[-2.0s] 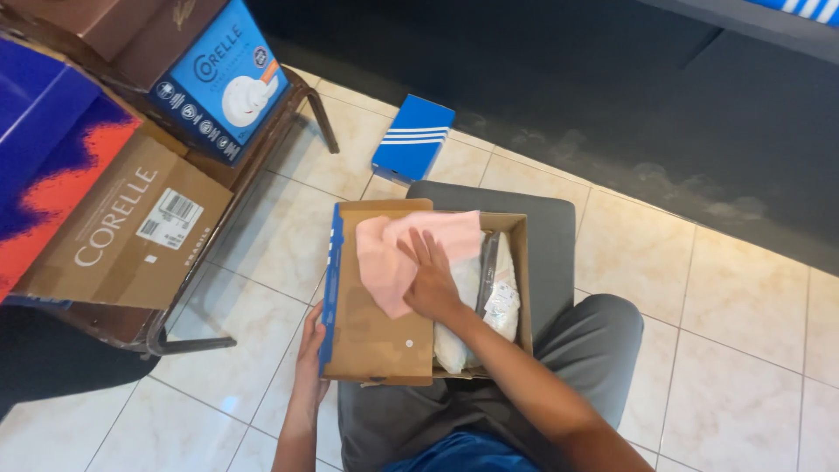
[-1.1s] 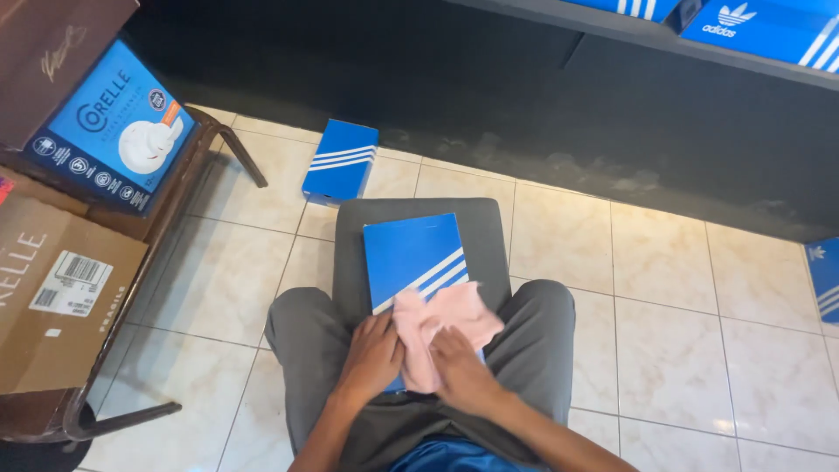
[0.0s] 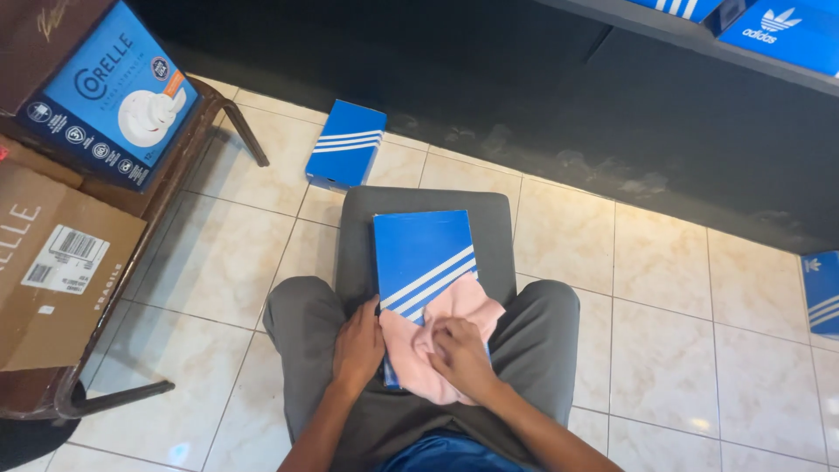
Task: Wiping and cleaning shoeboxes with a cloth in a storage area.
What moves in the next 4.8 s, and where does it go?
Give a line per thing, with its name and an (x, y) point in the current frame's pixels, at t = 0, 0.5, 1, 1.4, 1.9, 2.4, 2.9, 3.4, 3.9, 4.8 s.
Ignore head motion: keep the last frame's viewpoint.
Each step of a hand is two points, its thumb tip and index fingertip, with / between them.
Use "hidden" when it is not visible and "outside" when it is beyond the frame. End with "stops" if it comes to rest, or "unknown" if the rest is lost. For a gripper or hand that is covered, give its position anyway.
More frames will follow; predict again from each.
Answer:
pink cloth: (439, 336) (413, 269) (432, 330) (411, 269) (440, 286) (413, 302) (422, 244) (440, 331) (406, 232) (445, 308)
left hand: (375, 326)/(378, 298) (374, 322)/(374, 295) (383, 318)/(380, 287) (386, 315)/(379, 309) (390, 317)/(380, 293) (384, 317)/(379, 299) (385, 311)/(378, 292) (388, 312)/(381, 292) (376, 302)/(375, 290) (354, 295)/(375, 288)
right hand: (427, 350)/(432, 341) (393, 271)/(391, 257) (420, 349)/(419, 321) (393, 297)/(392, 271) (433, 295)/(438, 271) (396, 323)/(394, 298) (417, 253)/(422, 234) (453, 332)/(457, 309) (398, 237)/(406, 220) (445, 329)/(441, 308)

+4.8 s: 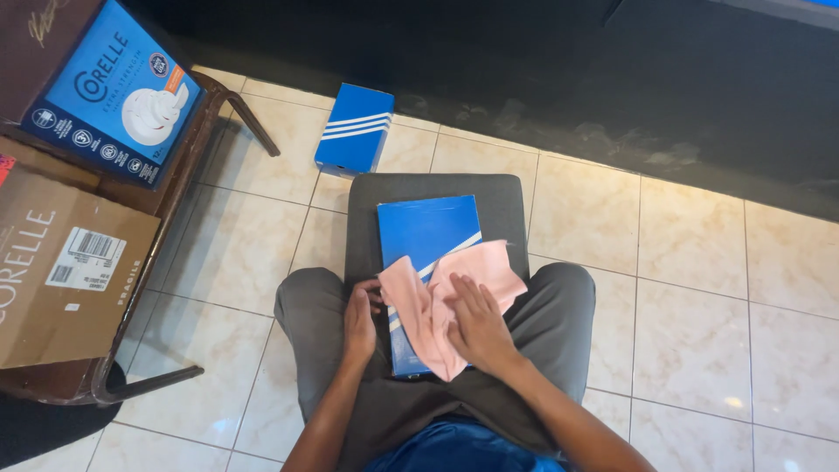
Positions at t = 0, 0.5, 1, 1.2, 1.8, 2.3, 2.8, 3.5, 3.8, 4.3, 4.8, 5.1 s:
pink cloth: (448, 302) (412, 245) (432, 322) (440, 325) (423, 313) (446, 298) (442, 280) (430, 240) (435, 239) (432, 237) (433, 235) (410, 236)
right hand: (448, 324)/(445, 302) (389, 263)/(392, 234) (410, 346)/(404, 317) (422, 350)/(417, 321) (397, 343)/(393, 311) (446, 308)/(444, 278) (451, 284)/(454, 255) (434, 245)/(438, 216) (420, 252)/(421, 221) (422, 245)/(423, 215) (420, 240)/(421, 210) (398, 238)/(398, 208)

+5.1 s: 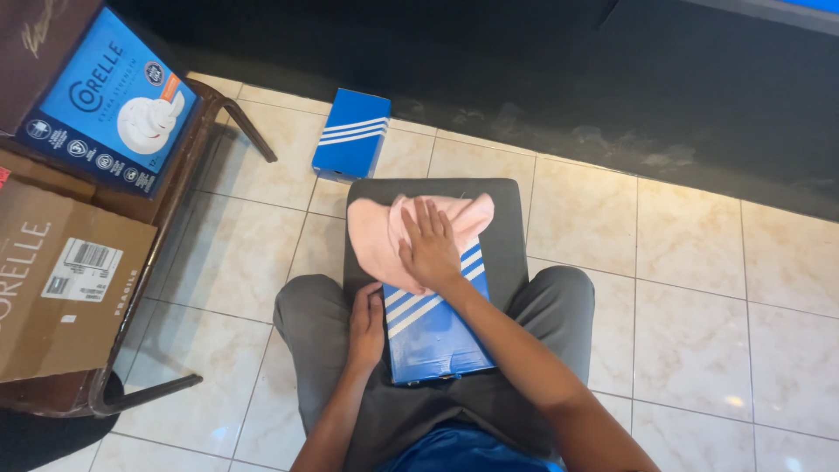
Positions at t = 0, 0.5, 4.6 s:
pink cloth: (414, 239) (454, 283) (796, 126)
left hand: (374, 296)/(379, 283) (379, 291)/(384, 279) (444, 243)/(451, 227)
right hand: (402, 241)/(402, 210) (435, 309)/(433, 276) (831, 147)/(778, 151)

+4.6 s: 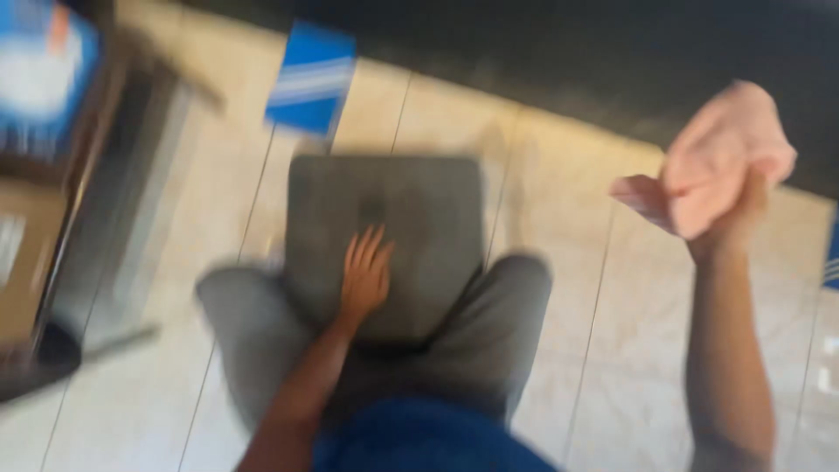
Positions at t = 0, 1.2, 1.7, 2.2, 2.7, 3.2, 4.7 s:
pink cloth: (714, 160) (407, 302) (411, 323) (402, 322) (384, 307) (430, 287) (422, 297)
blue Adidas shoebox: (311, 81) (311, 81) (214, 114) (200, 197) (140, 381) (230, 332) (391, 326)
left hand: (386, 277)/(394, 260) (247, 225)/(245, 197) (224, 203)/(212, 183) (188, 249)/(177, 238) (145, 350)/(133, 347) (225, 403)/(206, 391) outside
right hand: (744, 185)/(702, 182) (418, 343)/(422, 314) (420, 369)/(427, 334) (417, 362)/(413, 336) (394, 335)/(389, 313) (446, 282)/(450, 297) (386, 313)/(383, 281)

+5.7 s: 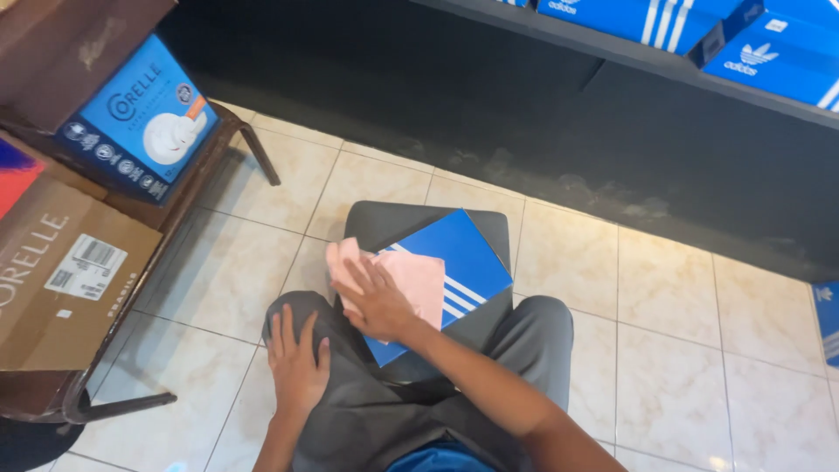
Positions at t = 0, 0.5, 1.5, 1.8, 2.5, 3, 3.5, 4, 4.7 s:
pink cloth: (393, 286) (475, 269) (483, 362) (472, 281) (439, 330) (444, 276) (433, 303) (452, 284) (438, 282)
blue Adidas shoebox: (427, 286) (427, 286) (426, 322) (433, 320) (432, 328) (435, 325) stops
left hand: (324, 340)/(312, 314) (337, 351)/(303, 327) (400, 298)/(372, 269) (402, 296)/(375, 268) (371, 289)/(379, 280) (380, 296)/(385, 294) (376, 295)/(381, 290) (377, 295)/(381, 290) (377, 302)/(382, 293)
right hand: (346, 308)/(333, 281) (438, 283)/(435, 253) (469, 328)/(482, 325) (455, 244)/(464, 249) (403, 343)/(387, 324) (411, 266)/(411, 241) (393, 326)/(382, 290) (420, 299)/(425, 259) (396, 285)/(390, 253)

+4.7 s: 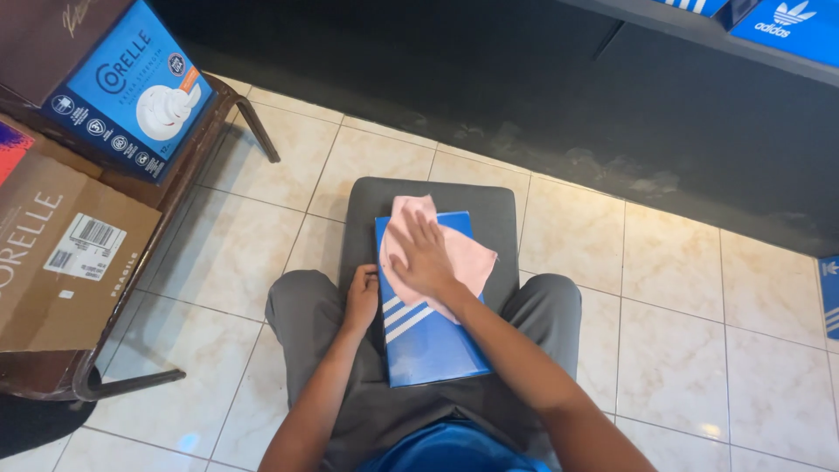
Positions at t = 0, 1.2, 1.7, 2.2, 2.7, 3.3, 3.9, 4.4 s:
pink cloth: (433, 257) (462, 253) (454, 333) (449, 230) (528, 298) (420, 258) (492, 266) (447, 285)
blue Adidas shoebox: (433, 299) (433, 299) (437, 300) (437, 296) (445, 289) (452, 298) (441, 294) (453, 291)
left hand: (372, 277)/(377, 269) (389, 271)/(376, 263) (385, 268)/(384, 261) (414, 382)/(407, 330) (401, 294)/(377, 263) (394, 295)/(366, 264) (366, 287)/(358, 259) (370, 293)/(359, 258)
right hand: (390, 260)/(384, 228) (449, 218)/(465, 209) (436, 340)/(429, 309) (408, 211)/(421, 224) (522, 264)/(531, 275) (371, 248)/(395, 262) (456, 266)/(457, 234) (417, 298)/(411, 265)

